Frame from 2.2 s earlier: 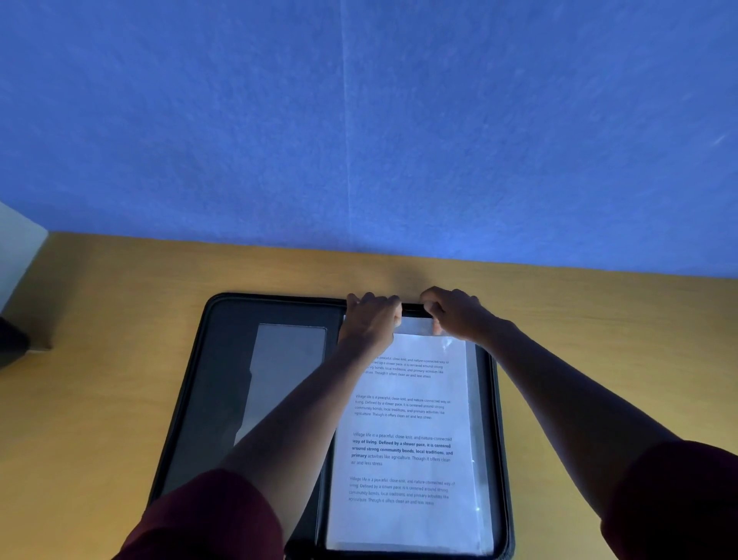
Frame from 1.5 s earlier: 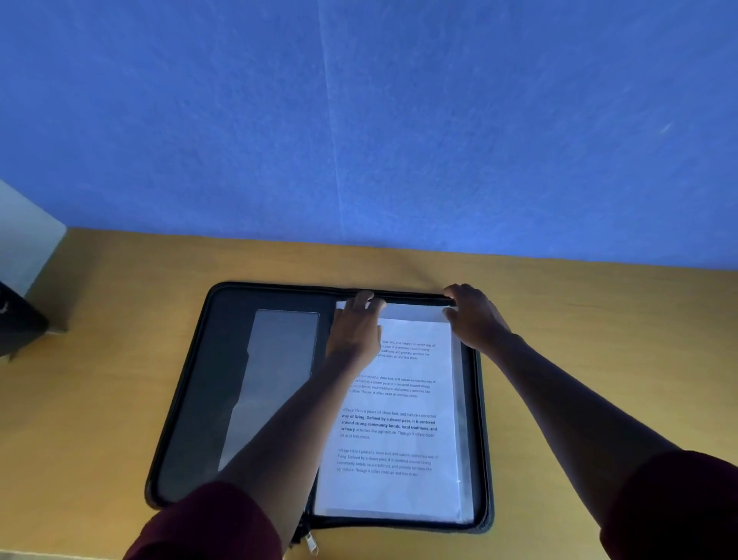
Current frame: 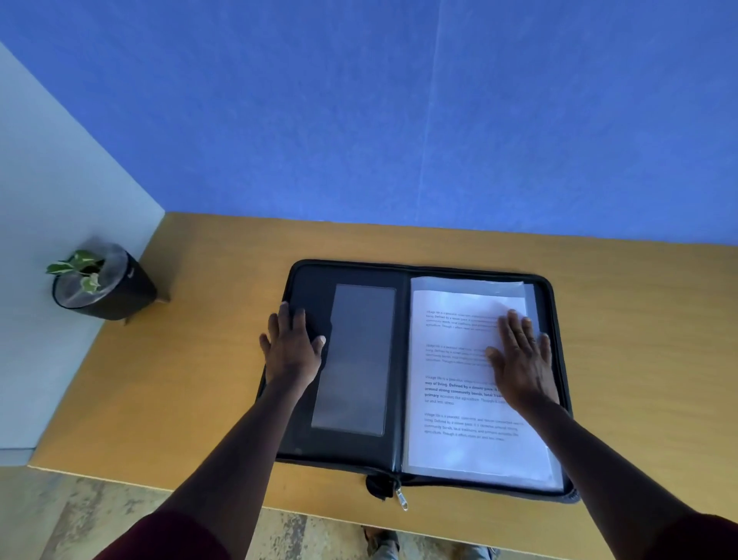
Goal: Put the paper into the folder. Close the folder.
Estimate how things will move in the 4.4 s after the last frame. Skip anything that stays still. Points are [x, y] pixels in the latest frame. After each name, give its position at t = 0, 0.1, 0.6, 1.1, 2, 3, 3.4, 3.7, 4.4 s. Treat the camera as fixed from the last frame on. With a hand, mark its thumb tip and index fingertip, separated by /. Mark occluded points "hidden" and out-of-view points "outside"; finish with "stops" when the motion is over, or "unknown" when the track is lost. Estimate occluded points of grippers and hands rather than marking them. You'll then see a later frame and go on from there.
maroon and black zip folder: [409, 372] [409, 372] [409, 371] [408, 375] [494, 389] [517, 377] [502, 372] [493, 374] [493, 374]
left hand: [319, 337]/[297, 309] [316, 337]/[289, 310] [306, 322]/[275, 303] [303, 291]/[275, 275] [468, 274]/[457, 243] [580, 333]/[560, 327] [573, 346]/[553, 332] [566, 355]/[537, 328] [544, 377]/[537, 341]
right hand: [492, 347]/[507, 319] [491, 348]/[510, 320] [491, 350]/[510, 321] [492, 350]/[512, 321] [528, 360]/[541, 329] [590, 368]/[603, 337] [591, 370]/[601, 340] [591, 370]/[601, 339] [588, 379]/[600, 350]

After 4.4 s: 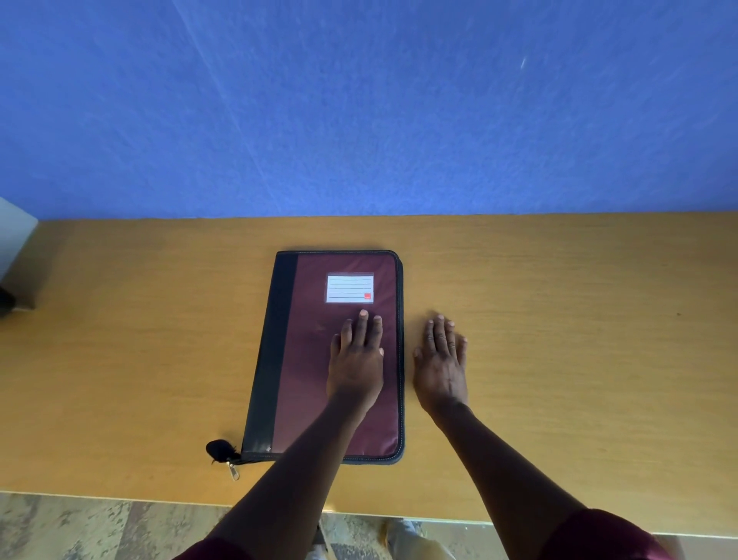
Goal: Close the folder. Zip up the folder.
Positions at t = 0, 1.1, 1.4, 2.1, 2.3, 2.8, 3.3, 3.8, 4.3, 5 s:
left hand: [377, 351]/[373, 318] [260, 455]/[266, 414] [229, 475]/[234, 440] [216, 465]/[226, 459] [222, 471]/[226, 463] [222, 462]/[222, 464] [224, 459]/[218, 464] [228, 453]/[227, 451] [251, 419]/[242, 411] [283, 386]/[256, 345]
right hand: [417, 349]/[433, 321] [298, 464]/[309, 421] [261, 477]/[255, 460] [230, 475]/[234, 472] [230, 473]/[235, 472] [275, 469]/[273, 468] [324, 474]/[327, 475] [388, 474]/[392, 472] [406, 455]/[408, 461] [416, 418]/[416, 413]

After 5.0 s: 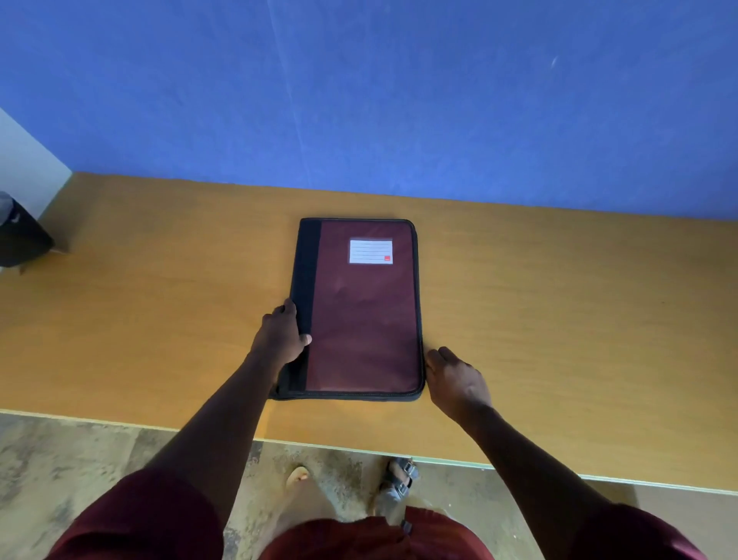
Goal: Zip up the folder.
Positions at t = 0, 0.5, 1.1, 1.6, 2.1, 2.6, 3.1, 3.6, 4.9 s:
left hand: [309, 336]/[286, 298] [309, 337]/[290, 288] [308, 337]/[290, 288] [307, 338]/[291, 288] [315, 322]/[291, 276] [319, 282]/[294, 245] [319, 257]/[294, 228] [319, 257]/[294, 221] [408, 253]/[391, 207]
right hand: [430, 371]/[429, 367] [434, 378]/[430, 369] [434, 369]/[424, 361] [439, 366]/[431, 360] [437, 333]/[429, 327] [434, 306]/[426, 303] [427, 273]/[422, 270] [426, 249]/[422, 247] [420, 249]/[420, 249]

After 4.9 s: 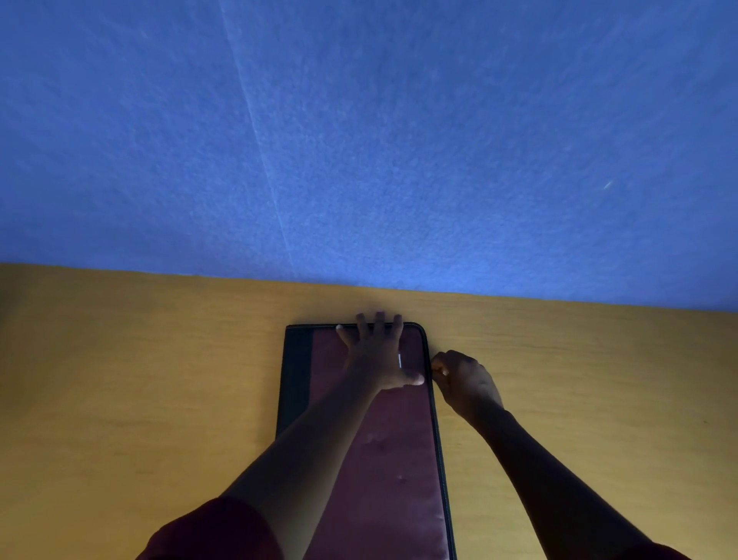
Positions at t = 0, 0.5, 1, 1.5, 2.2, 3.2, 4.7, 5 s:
left hand: [423, 379]/[397, 313] [425, 388]/[401, 320] [422, 386]/[402, 319] [423, 386]/[403, 320] [410, 383]/[405, 317] [332, 357]/[276, 318] [324, 370]/[275, 321] [320, 368]/[273, 328]
right hand: [436, 369]/[434, 369] [440, 370]/[437, 367] [445, 373]/[439, 368] [452, 381]/[442, 374] [430, 322]/[427, 324] [393, 310]/[387, 307] [331, 316]/[329, 313] [382, 359]/[395, 342]

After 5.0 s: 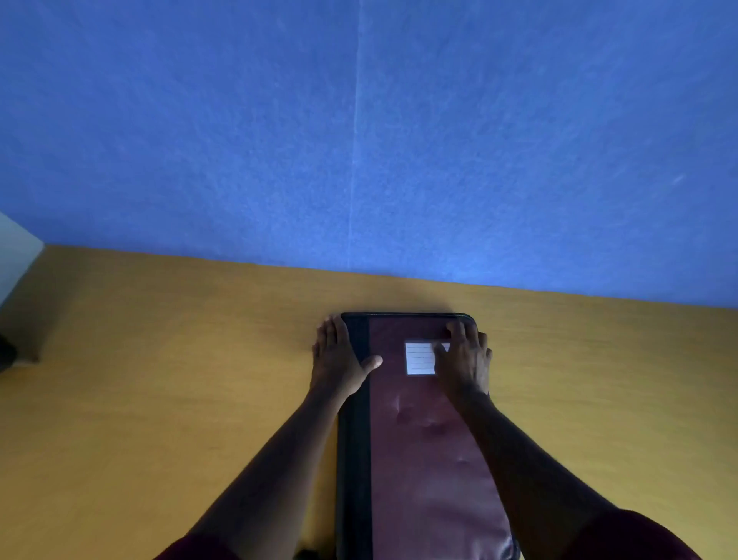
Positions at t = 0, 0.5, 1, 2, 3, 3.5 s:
maroon and black zip folder: [419, 433] [419, 433] [418, 434] [302, 382] [278, 370] [277, 369]
left hand: [379, 354]/[331, 314] [386, 408]/[337, 368] [389, 436]/[338, 405] [266, 375]/[225, 346] [272, 366]/[253, 322] [268, 369]/[251, 328]
right hand: [437, 347]/[448, 331] [471, 412]/[489, 402] [476, 425]/[494, 419] [357, 368]/[377, 369] [309, 372]/[339, 341] [305, 377]/[336, 346]

